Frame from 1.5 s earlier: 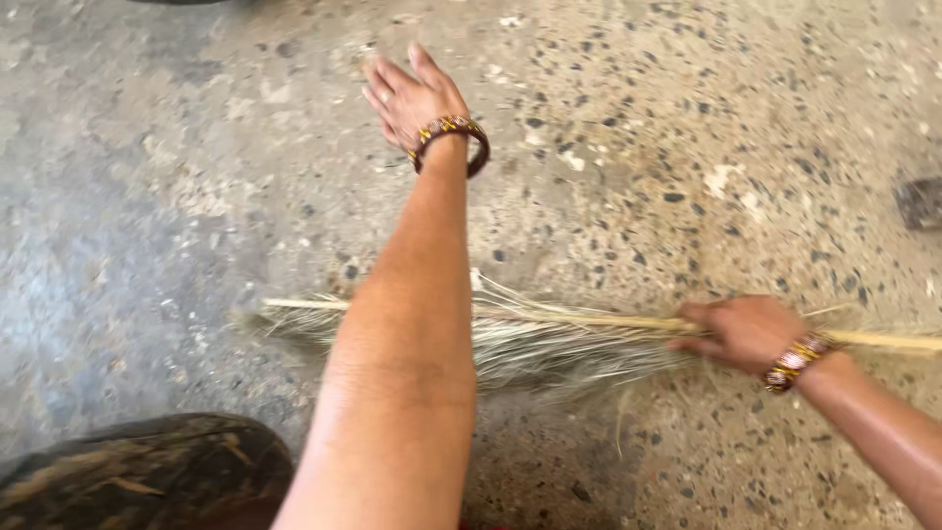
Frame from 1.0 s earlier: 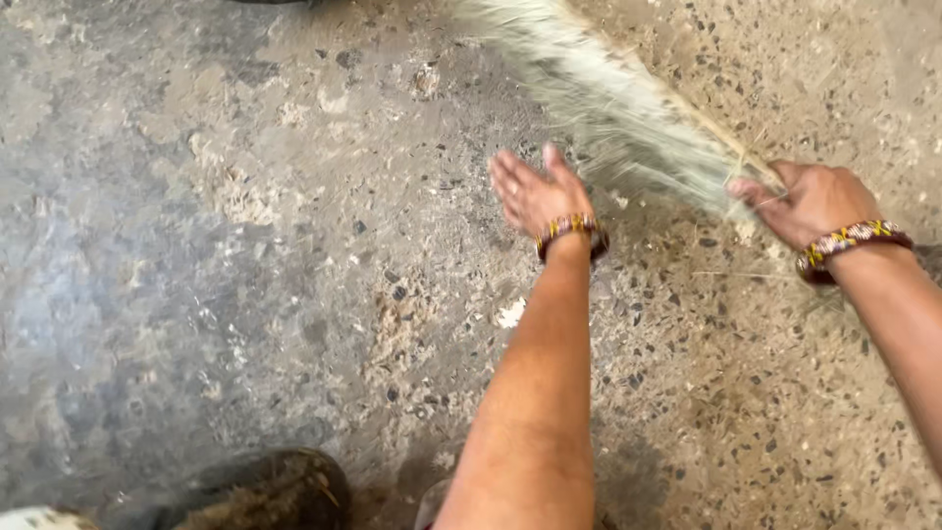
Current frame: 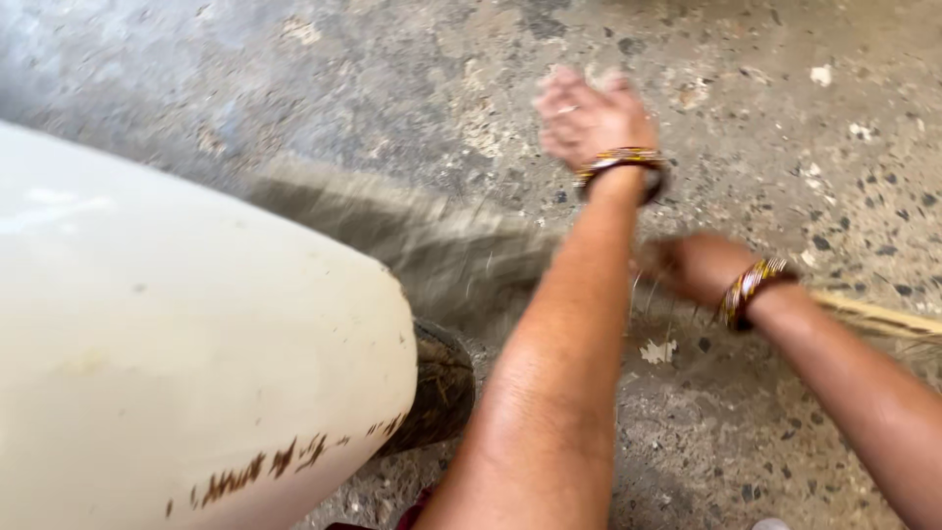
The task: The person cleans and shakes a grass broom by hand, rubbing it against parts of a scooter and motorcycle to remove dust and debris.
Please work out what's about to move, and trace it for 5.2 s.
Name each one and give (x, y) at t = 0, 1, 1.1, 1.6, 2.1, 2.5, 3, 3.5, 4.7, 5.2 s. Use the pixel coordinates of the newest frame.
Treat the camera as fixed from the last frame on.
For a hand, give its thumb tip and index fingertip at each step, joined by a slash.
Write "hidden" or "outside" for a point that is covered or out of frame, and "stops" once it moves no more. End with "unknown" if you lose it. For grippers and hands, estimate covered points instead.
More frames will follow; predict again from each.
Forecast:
dried grass broom: (640, 265) outside outside outside (825, 94) (763, 272) (800, 215) (786, 206) (935, 346) (929, 124)
left hand: (608, 74)/(550, 63) (653, 100)/(605, 104) (691, 91)/(639, 94) (768, 107)/(714, 120) (830, 114)/(831, 76) (754, 263)/(759, 249) (772, 216)/(751, 208) (782, 196)/(771, 181) (921, 280)/(895, 260) (935, 116)/(902, 101)
right hand: (643, 274)/(658, 270) outside outside outside (876, 196)/(873, 154) (873, 160)/(884, 126) outside outside outside outside

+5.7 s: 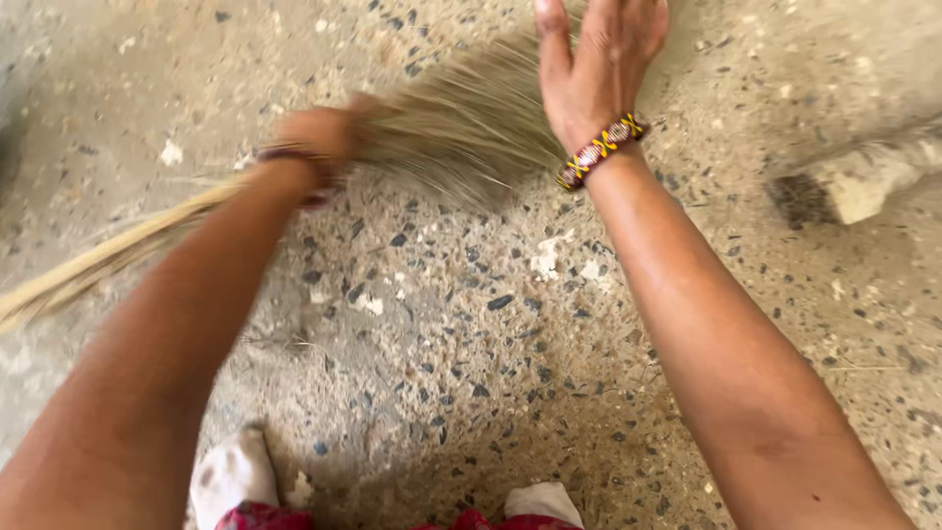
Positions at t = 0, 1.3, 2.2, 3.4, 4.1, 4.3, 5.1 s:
dried grass broom: (375, 135) (306, 132) outside (378, 72) outside outside outside
left hand: (356, 123)/(351, 114) (274, 130)/(284, 115) outside outside/(40, 89) (19, 55)/(62, 94) (31, 43)/(77, 79) (12, 23)/(63, 65)

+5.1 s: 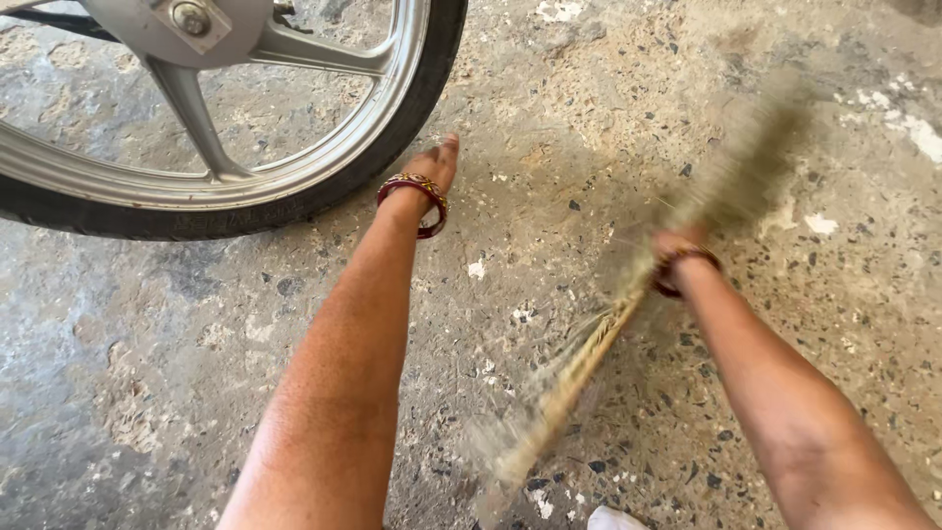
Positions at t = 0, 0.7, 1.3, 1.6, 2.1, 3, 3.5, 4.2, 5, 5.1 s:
dried grass broom: (677, 236) (677, 196) (580, 196) (525, 259) (521, 149) (399, 233) (355, 269) outside (62, 318) (54, 288)
left hand: (454, 132)/(439, 152) (446, 132)/(433, 152) (475, 146)/(448, 163) (452, 120)/(414, 147) (524, 209)/(509, 130) (403, 251)/(392, 233) (364, 287)/(354, 275) outside outside/(19, 317) outside
right hand: (647, 215)/(663, 218) (677, 199)/(708, 168) (569, 179)/(584, 165) (496, 218)/(507, 189) (528, 157)/(537, 145) (404, 223)/(425, 244) (251, 159)/(261, 182) (256, 127)/(263, 151) (61, 359)/(7, 301) (63, 310)/(21, 270)

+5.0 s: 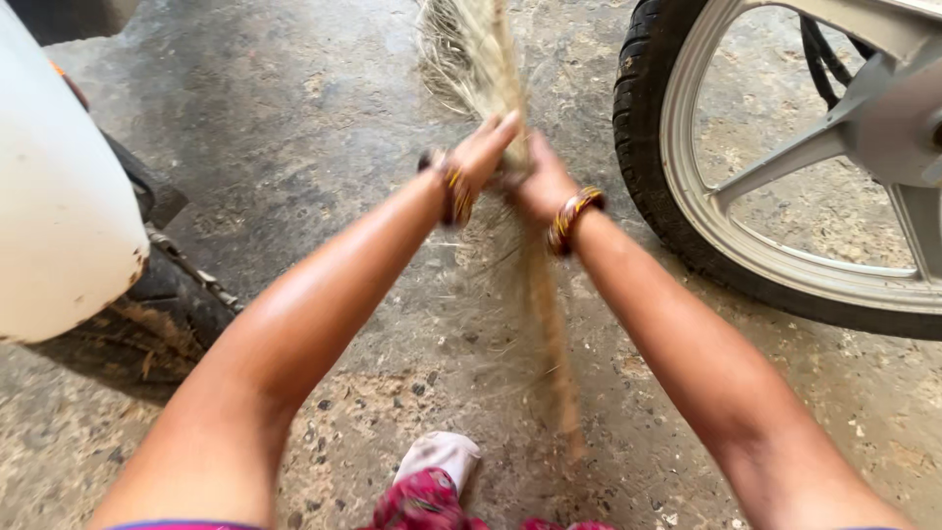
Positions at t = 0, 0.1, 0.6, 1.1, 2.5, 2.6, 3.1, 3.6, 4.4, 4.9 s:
dried grass broom: (512, 155) (536, 139) (437, 282) (561, 201) (467, 47) (488, 15) (407, 62) (410, 91) (528, 96) (593, 112)
left hand: (503, 114)/(487, 121) (507, 68)/(498, 97) (399, 81)/(370, 97) (397, 69)/(368, 84) (315, 111)/(289, 122) (322, 108)/(296, 118) (320, 133)/(301, 146) (339, 109)/(318, 120) (303, 91)/(280, 102) (330, 87)/(308, 96)
right hand: (496, 180)/(515, 121) (527, 156)/(536, 112) (445, 301)/(446, 282) (550, 185)/(559, 175) (448, 38)/(453, 43) (460, 22)/(473, 16) (403, 56)/(410, 50) (416, 103)/(419, 81) (529, 108)/(530, 100) (584, 106)/(607, 102)

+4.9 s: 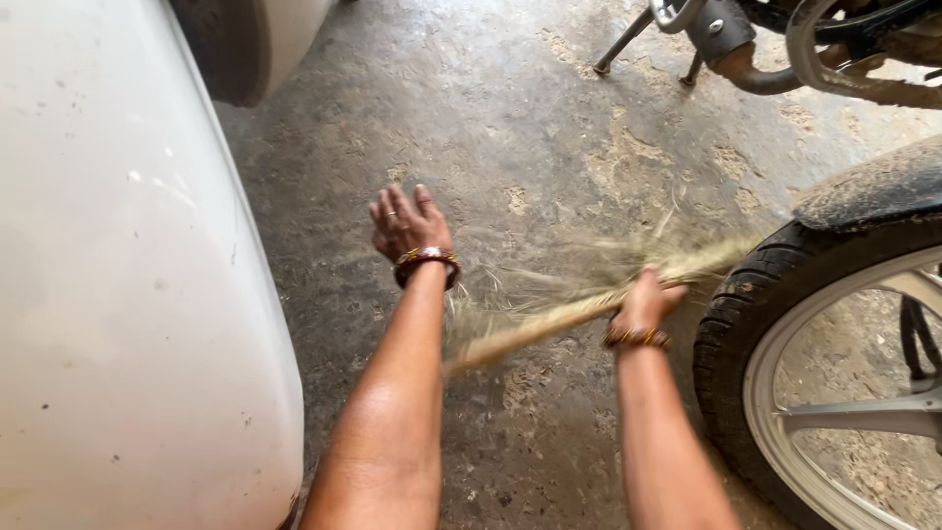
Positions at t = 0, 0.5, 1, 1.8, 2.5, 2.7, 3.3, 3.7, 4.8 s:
dried grass broom: (655, 275) (582, 321) (487, 328) (589, 404) outside outside outside outside outside
left hand: (417, 186)/(387, 183) (407, 188)/(376, 186) (441, 207)/(421, 211) (576, 327)/(529, 312) (690, 349)/(653, 321) (765, 423)/(722, 391) outside outside outside
right hand: (650, 269)/(668, 269) (579, 341)/(584, 327) (496, 356)/(508, 322) (616, 486)/(614, 428) outside outside outside outside outside

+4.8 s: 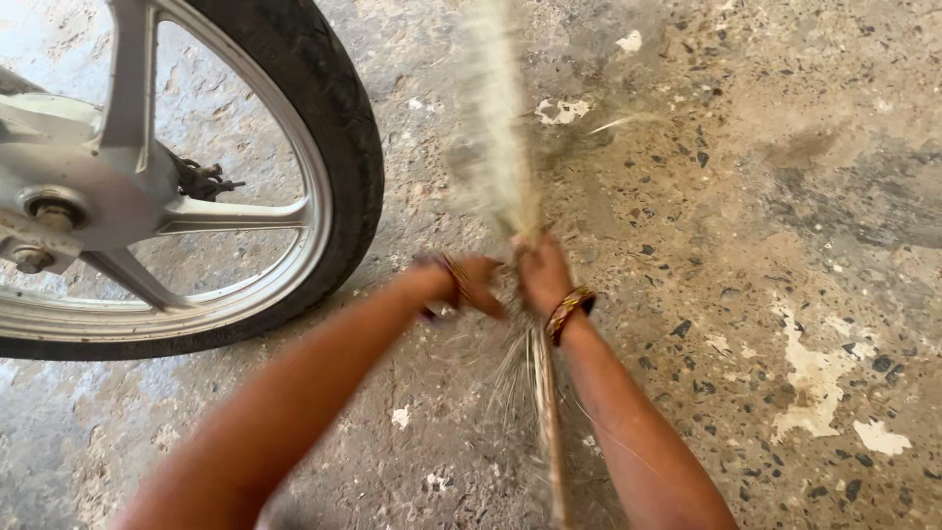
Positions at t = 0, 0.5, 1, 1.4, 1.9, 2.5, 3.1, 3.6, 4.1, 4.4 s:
dried grass broom: (523, 236) (604, 224) (711, 247) (703, 220) (622, 153) (644, 170) (480, 209) (461, 136) (573, 72) (587, 94)
left hand: (513, 320)/(511, 278) (523, 236)/(504, 216) (682, 217)/(647, 219) (677, 165)/(646, 182) (597, 76)/(566, 86) (508, 96)/(472, 104) outside (422, 89)/(396, 120) (524, 89)/(502, 103) (545, 73)/(524, 107)
right hand: (522, 240)/(525, 235) (595, 225)/(606, 237) (709, 258)/(746, 257) (653, 232)/(652, 240) (639, 178)/(645, 190) (618, 176)/(620, 186) (498, 163)/(498, 168) (456, 154)/(449, 154) (558, 71)/(574, 82) (594, 99)/(610, 96)

